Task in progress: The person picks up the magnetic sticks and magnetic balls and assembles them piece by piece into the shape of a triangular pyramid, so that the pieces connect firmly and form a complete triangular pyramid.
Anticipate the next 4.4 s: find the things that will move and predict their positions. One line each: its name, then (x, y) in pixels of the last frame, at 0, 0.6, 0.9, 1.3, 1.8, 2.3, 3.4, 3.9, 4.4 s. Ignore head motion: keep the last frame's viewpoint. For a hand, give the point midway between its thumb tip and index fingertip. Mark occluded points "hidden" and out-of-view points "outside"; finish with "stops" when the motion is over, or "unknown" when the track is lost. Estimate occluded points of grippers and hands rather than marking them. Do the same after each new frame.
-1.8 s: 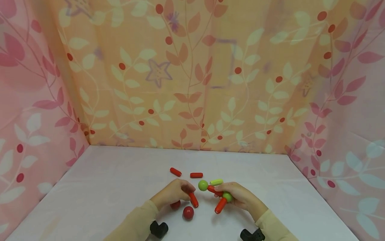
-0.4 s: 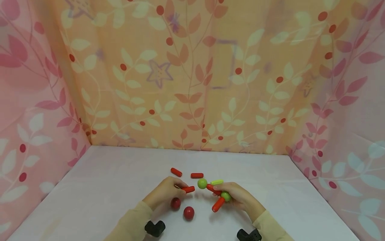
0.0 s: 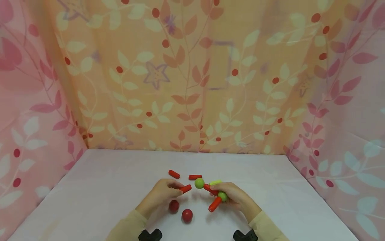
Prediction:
red magnetic stick: (185, 189) (190, 192) (192, 192) stops
left hand: (183, 194) (187, 195) (190, 194) stops

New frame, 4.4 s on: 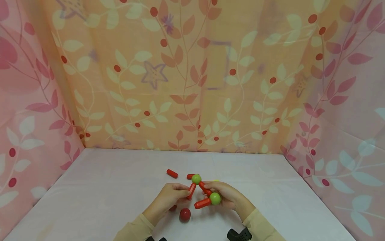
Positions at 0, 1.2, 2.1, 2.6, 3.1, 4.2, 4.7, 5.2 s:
dark red magnetic ball: (185, 215) (185, 215) (185, 215) (185, 215) (185, 214) (186, 214) (187, 212) (187, 205)
left hand: (190, 193) (191, 192) (186, 198) (185, 203) (185, 208) (189, 215) (187, 213) (188, 205)

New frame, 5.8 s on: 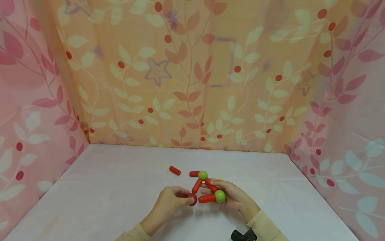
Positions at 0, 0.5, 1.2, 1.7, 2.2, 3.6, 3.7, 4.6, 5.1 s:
assembly of red sticks and green balls: (212, 187) (211, 188) (210, 188) (210, 188) (210, 188) (207, 188) (206, 188) (204, 187) (203, 189)
left hand: (192, 200) (194, 198) (193, 197) (193, 197) (193, 198) (190, 190) stops
right hand: (208, 181) (207, 181) (204, 186) (204, 186) (205, 186) (202, 182) (202, 183) (200, 183) (200, 187)

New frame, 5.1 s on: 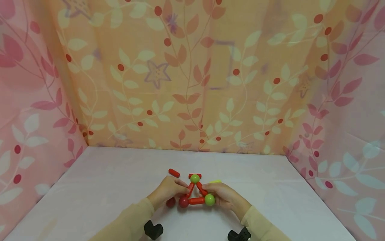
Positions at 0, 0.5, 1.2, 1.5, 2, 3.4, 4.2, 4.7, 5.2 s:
left hand: (189, 191) (187, 192) (186, 192) (186, 192) (185, 192) (171, 172) (170, 169) (171, 174) (174, 176)
right hand: (199, 189) (198, 191) (199, 192) (197, 191) (199, 191) (219, 176) (220, 174) (218, 178) (216, 182)

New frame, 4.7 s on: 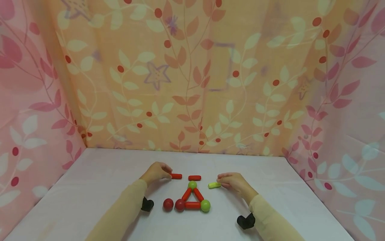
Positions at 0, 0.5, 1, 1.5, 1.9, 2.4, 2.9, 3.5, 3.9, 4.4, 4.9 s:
red magnetic stick: (176, 176) (177, 176) (176, 176) (175, 177) (176, 177) (176, 179) (179, 181) (183, 185) (183, 188) (183, 192) (183, 193)
left hand: (171, 176) (174, 178) (172, 178) (172, 179) (172, 180) (172, 181) (175, 184) (180, 188) (182, 192) (181, 195) (182, 196)
right hand: (217, 180) (216, 184) (215, 185) stops

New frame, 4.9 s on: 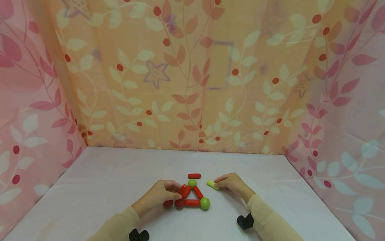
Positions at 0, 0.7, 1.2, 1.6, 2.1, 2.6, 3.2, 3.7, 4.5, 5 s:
yellow-green magnetic stick: (212, 185) (212, 185) (212, 186) (212, 186) (212, 187) (211, 186) (210, 187) (209, 188) (205, 191) (203, 192)
left hand: (182, 195) (181, 195) (180, 192) (176, 189) stops
right hand: (214, 186) (214, 186) (211, 185) (211, 186) (210, 186) (209, 186) (209, 187) (207, 188) (203, 190) (203, 191)

